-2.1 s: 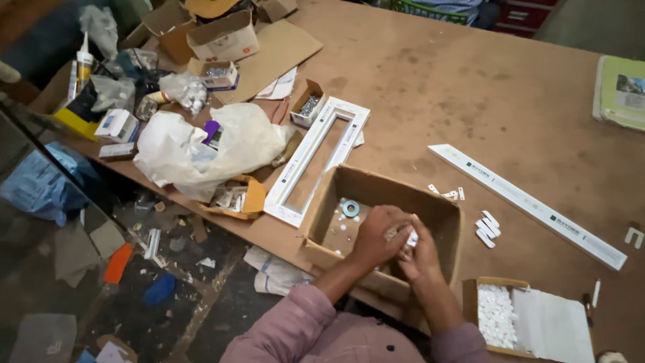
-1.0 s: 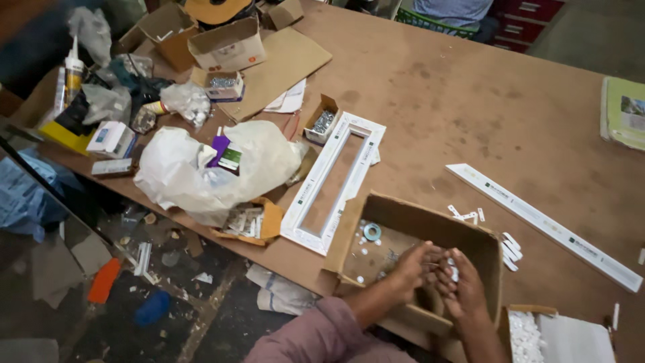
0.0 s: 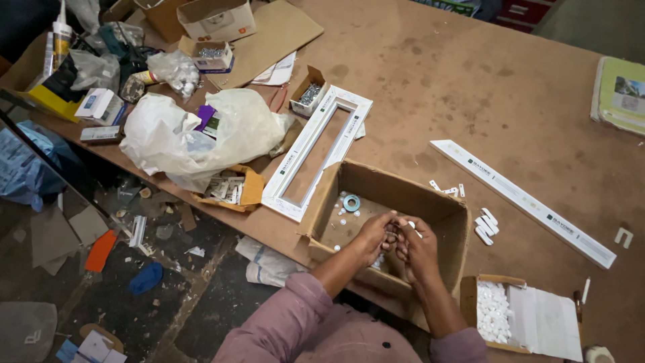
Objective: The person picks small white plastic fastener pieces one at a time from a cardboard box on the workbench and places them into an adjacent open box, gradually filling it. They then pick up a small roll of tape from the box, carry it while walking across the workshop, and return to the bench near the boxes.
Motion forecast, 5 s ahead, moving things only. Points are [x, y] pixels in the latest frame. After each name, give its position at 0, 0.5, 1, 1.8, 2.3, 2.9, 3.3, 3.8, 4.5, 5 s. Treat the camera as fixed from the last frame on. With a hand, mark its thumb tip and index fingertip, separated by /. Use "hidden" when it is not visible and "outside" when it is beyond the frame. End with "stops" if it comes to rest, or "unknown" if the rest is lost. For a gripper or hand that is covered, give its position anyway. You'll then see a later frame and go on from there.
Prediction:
first handful of small white plastic caps: [409, 228] [386, 231] [386, 231] [382, 232] [383, 233] [380, 232] [384, 235] [382, 232] stops
right hand: [403, 222]/[398, 222] [407, 219]/[405, 221] [424, 219]/[411, 230] [407, 225]/[400, 231] [412, 228]/[401, 223] [417, 224]/[409, 230] [411, 225]/[403, 221] [415, 220]/[405, 225] [421, 222]/[413, 216] [420, 220]/[412, 227]

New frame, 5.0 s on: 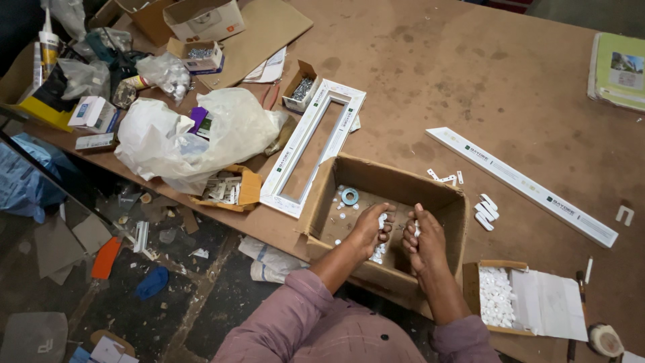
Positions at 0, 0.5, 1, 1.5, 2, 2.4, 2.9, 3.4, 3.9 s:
right hand: [420, 208]/[413, 217] [410, 213]/[401, 215] [424, 207]/[415, 218] [424, 211]/[420, 210] [422, 220]/[423, 216] [425, 213]/[420, 211] [424, 210]/[415, 206] [382, 223]/[392, 211] [414, 214]/[411, 211]

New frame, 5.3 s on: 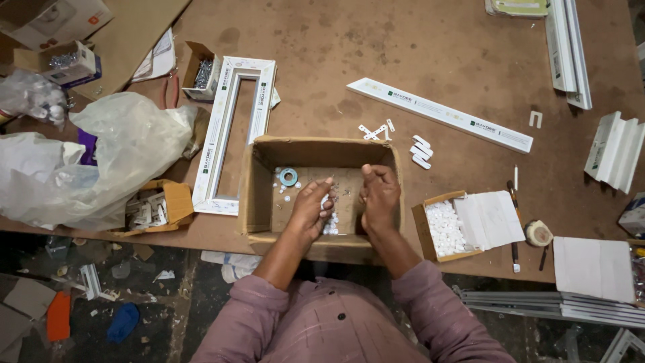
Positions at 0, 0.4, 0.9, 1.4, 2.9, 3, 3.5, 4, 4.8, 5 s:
first handful of small white plastic caps: [326, 202] [323, 200] [321, 201] [323, 205] [320, 199] [321, 199] [320, 200] [317, 197] [336, 198] [359, 210]
left hand: [328, 179]/[329, 185] [323, 179]/[331, 183] [321, 178]/[324, 189] [323, 179]/[332, 186] [316, 177]/[325, 188] [318, 177]/[327, 187] [317, 176]/[322, 186] [311, 174]/[322, 183] [351, 187]/[354, 191] [401, 235]/[394, 229]
right hand: [367, 168]/[367, 172] [323, 194]/[327, 182] [356, 177]/[356, 178] [328, 196]/[331, 188] [362, 171]/[351, 171] [356, 173]/[344, 173] [336, 180]/[342, 174] [383, 168]/[371, 163] [368, 182]/[339, 176] [394, 220]/[369, 206]

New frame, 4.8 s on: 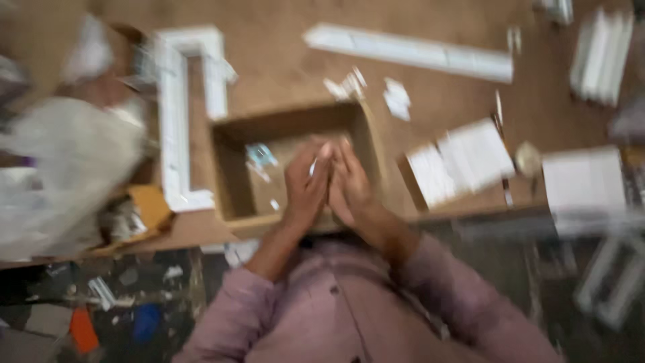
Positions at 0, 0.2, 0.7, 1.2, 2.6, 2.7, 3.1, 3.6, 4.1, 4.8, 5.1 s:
first handful of small white plastic caps: [313, 166] [341, 174] [410, 193] [455, 169] hidden hidden hidden hidden hidden hidden hidden
second handful of small white plastic caps: [314, 193] [314, 193] [314, 193] [314, 193] hidden hidden hidden [285, 170] [291, 129] [297, 142] [295, 141]
left hand: [326, 152]/[331, 155] [387, 193]/[379, 187] [419, 220]/[431, 189] [265, 192]/[262, 186] [244, 186]/[240, 175] [241, 181]/[236, 168] [240, 176]/[237, 165] [235, 177]/[233, 168] [244, 177]/[239, 167] [282, 122]/[299, 114] [278, 130]/[296, 123]
right hand: [345, 142]/[313, 142] [380, 177]/[351, 167] [426, 179]/[409, 176] [466, 152]/[462, 152] [319, 200]/[302, 196] [321, 200]/[294, 192] [310, 189]/[288, 195] [291, 180]/[287, 178] [297, 119]/[293, 117] [300, 118]/[295, 120] [288, 132]/[281, 133]

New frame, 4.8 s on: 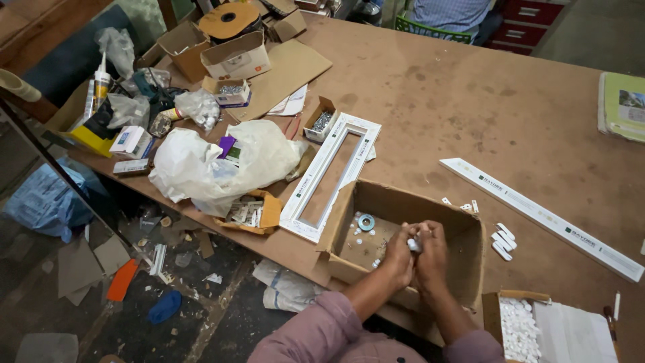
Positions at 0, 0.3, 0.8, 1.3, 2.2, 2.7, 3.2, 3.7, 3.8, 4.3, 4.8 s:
second handful of small white plastic caps: [413, 244] [412, 243] [411, 241] [399, 247] [420, 245] [420, 243] [425, 254] [428, 252] [426, 248] stops
left hand: [404, 223]/[421, 224] [397, 227]/[414, 229] [405, 218]/[411, 228] [394, 231]/[405, 240] [413, 238]/[420, 236] [421, 237]/[420, 226] [393, 225]/[394, 228] [408, 226]/[410, 228] [421, 234]/[421, 228] [404, 219]/[402, 221] [396, 218]/[404, 221]
right hand: [425, 228]/[419, 227] [415, 234]/[405, 231] [446, 229]/[425, 224] [458, 240]/[431, 233] [433, 241]/[420, 239] [427, 238]/[419, 240] [424, 243]/[420, 242] [430, 239]/[421, 240] [429, 236]/[420, 238] [433, 234]/[428, 231] [435, 236]/[427, 237]

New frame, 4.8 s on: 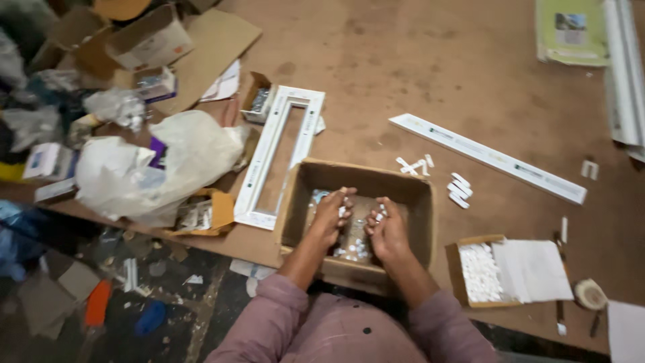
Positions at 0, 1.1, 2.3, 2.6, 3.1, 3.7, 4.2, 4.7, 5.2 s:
second handful of small white plastic caps: [380, 213] [381, 216] [373, 221] [369, 218] [371, 218] [376, 220] [372, 220] [373, 221] [370, 226]
left hand: [345, 189]/[355, 191] [340, 194]/[344, 210] [323, 194]/[327, 204] [329, 201]/[333, 201] [335, 195]/[342, 197] [372, 216]/[374, 208] [332, 198]/[340, 200] [361, 210]/[363, 206] [328, 200]/[334, 202]
right hand: [387, 200]/[379, 202] [391, 206]/[380, 205] [376, 211]/[376, 211] [378, 212]/[375, 208] [377, 211]/[378, 208] [384, 207]/[372, 209] [383, 210]/[371, 208] [384, 211]/[372, 209] [381, 214]/[369, 214]

